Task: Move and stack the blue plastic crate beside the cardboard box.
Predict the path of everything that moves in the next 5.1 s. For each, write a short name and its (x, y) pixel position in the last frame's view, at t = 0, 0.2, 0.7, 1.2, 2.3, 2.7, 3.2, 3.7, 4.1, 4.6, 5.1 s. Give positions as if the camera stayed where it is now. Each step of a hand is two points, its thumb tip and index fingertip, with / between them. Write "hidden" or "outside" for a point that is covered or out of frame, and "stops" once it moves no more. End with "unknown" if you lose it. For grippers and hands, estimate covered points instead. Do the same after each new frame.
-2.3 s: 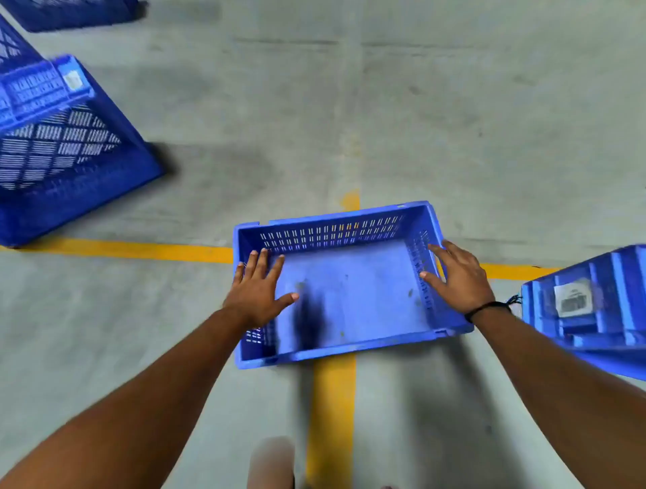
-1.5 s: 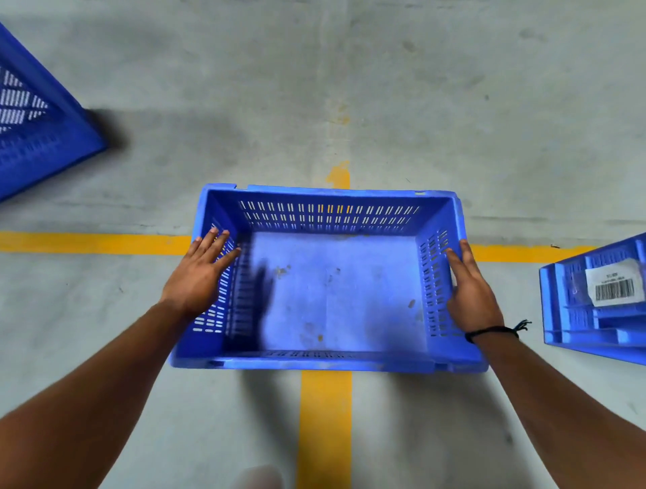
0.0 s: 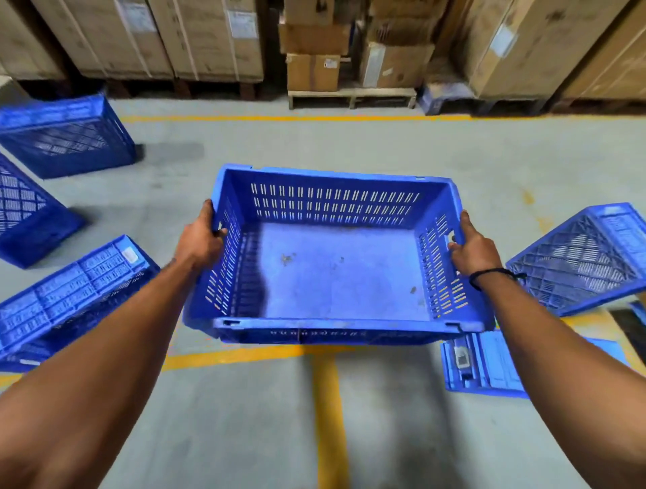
blue plastic crate with solid bottom: (338, 257) (346, 228) (362, 143) (356, 68) (346, 65) (334, 113) (336, 128) stops
left hand: (222, 231)/(211, 204) (232, 196)/(227, 177) (272, 112)/(267, 99) (284, 36)/(279, 22) (303, 47)/(298, 38) (299, 100)/(294, 91) (304, 114)/(299, 107) (308, 116)/(301, 108) (317, 120)/(307, 118) (324, 96)/(316, 97) (338, 22)/(329, 19)
right hand: (454, 245)/(466, 211) (463, 215)/(474, 183) (457, 127)/(467, 104) (432, 57)/(444, 40) (390, 54)/(395, 42) (371, 103)/(374, 93) (370, 117)/(373, 109) (369, 116)/(373, 108) (364, 123)/(371, 122) (358, 100)/(364, 97) (360, 17)/(364, 11)

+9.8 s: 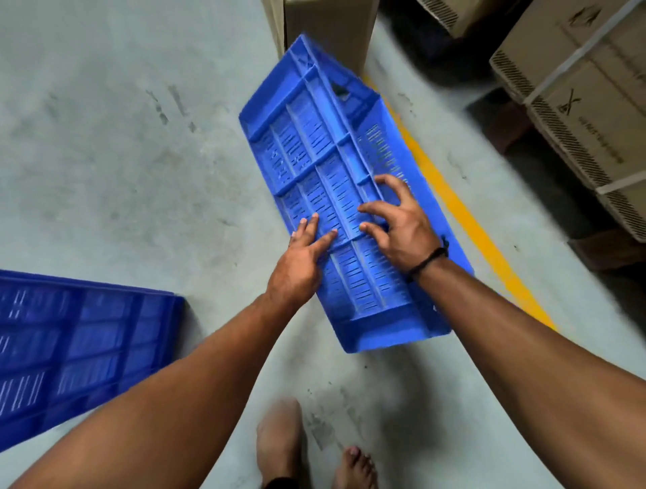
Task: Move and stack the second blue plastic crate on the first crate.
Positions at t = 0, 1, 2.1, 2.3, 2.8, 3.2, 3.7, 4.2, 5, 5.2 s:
blue crate with lattice bottom and white mark: (348, 197) (382, 256) (379, 265) (379, 267) (371, 286) (373, 282) (376, 280) (449, 250) hidden hidden
left hand: (312, 255)/(330, 225) (369, 337)/(362, 335) (289, 268)/(296, 247) (282, 264)/(292, 249) (284, 259)/(284, 217) (290, 243)/(296, 207) (282, 253)/(283, 218) (293, 213)/(300, 145) unknown
right hand: (363, 225)/(361, 212) (414, 349)/(387, 324) (475, 318)/(476, 287) (488, 325)/(478, 290) (483, 305)/(510, 277) (487, 314)/(522, 292) (489, 326)/(517, 306) outside unknown

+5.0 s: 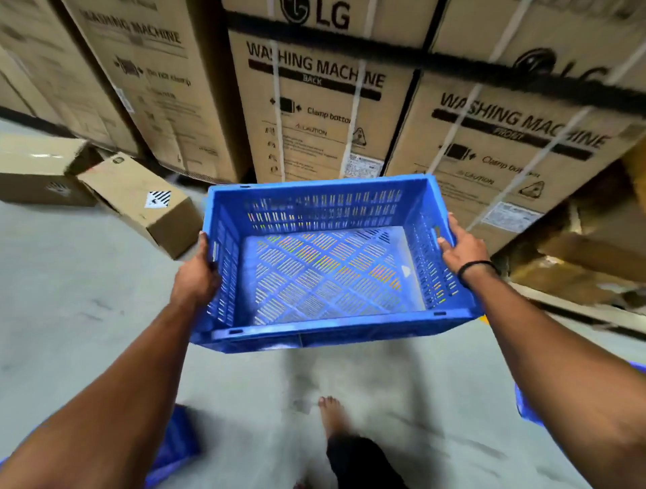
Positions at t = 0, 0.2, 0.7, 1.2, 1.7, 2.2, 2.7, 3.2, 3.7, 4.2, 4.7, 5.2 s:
blue crate with lattice bottom and white mark: (331, 264) (363, 288) (542, 409) outside outside outside outside outside outside outside (644, 390) (645, 391)
left hand: (212, 270)/(202, 230) (231, 275)/(227, 231) (408, 337)/(417, 288) outside outside outside (624, 368)/(621, 342) (597, 367)/(592, 344) (594, 362)/(590, 341) (594, 358)/(588, 338) (598, 361)/(589, 339) (606, 376)/(590, 347)
right hand: (442, 240)/(451, 215) (494, 279)/(509, 251) outside outside outside outside outside outside outside outside outside outside

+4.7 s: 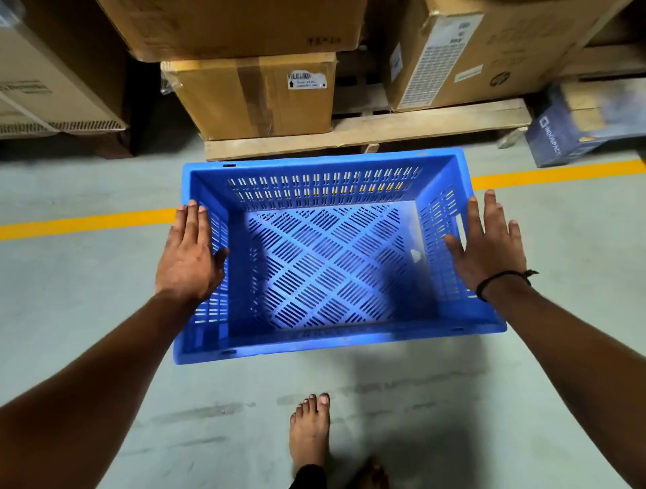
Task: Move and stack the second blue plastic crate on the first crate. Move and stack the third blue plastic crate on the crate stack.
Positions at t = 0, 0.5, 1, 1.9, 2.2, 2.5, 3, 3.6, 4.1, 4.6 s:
blue crate with lattice bottom and white mark: (333, 255) (336, 256) (323, 242) (323, 242) (323, 242) (323, 242) (323, 242) (323, 242) hidden hidden
left hand: (223, 247)/(198, 211) (238, 270)/(200, 226) (243, 303)/(213, 268) (252, 306)/(205, 240) unknown
right hand: (451, 238)/(476, 205) (446, 258)/(462, 230) (441, 293)/(454, 263) (457, 274)/(476, 210) unknown

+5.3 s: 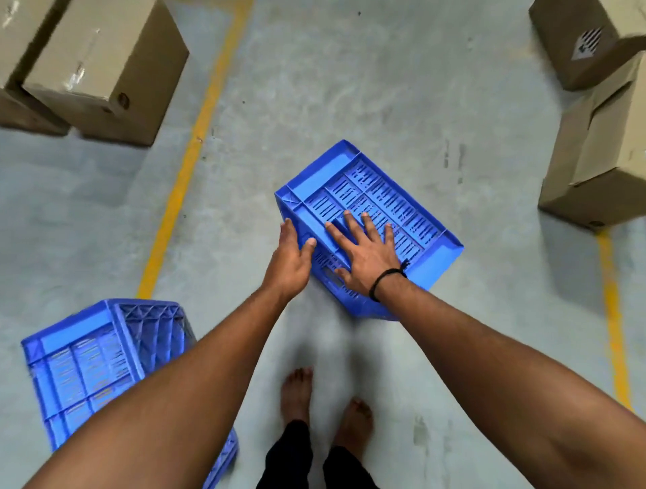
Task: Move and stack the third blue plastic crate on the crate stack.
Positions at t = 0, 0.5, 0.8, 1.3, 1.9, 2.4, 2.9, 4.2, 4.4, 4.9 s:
blue plastic crate with lattice bottom: (365, 230) (355, 234) (332, 258) (345, 271) (353, 281) (361, 286) (361, 286) (478, 292) (559, 347) outside
left hand: (312, 240)/(291, 218) (365, 196)/(362, 169) (378, 235)/(378, 209) (380, 331)/(375, 314) (399, 335)/(395, 315) (341, 326)/(331, 305) (323, 294)/(317, 272) (341, 235)/(341, 187) (361, 245)/(368, 189) (487, 425)/(587, 322)
right hand: (335, 267)/(330, 220) (371, 256)/(370, 194) (377, 279)/(387, 225) (425, 285)/(433, 251) (435, 298)/(445, 274) (390, 315)/(401, 297) (411, 306)/(430, 286) (620, 336)/outside outside unknown

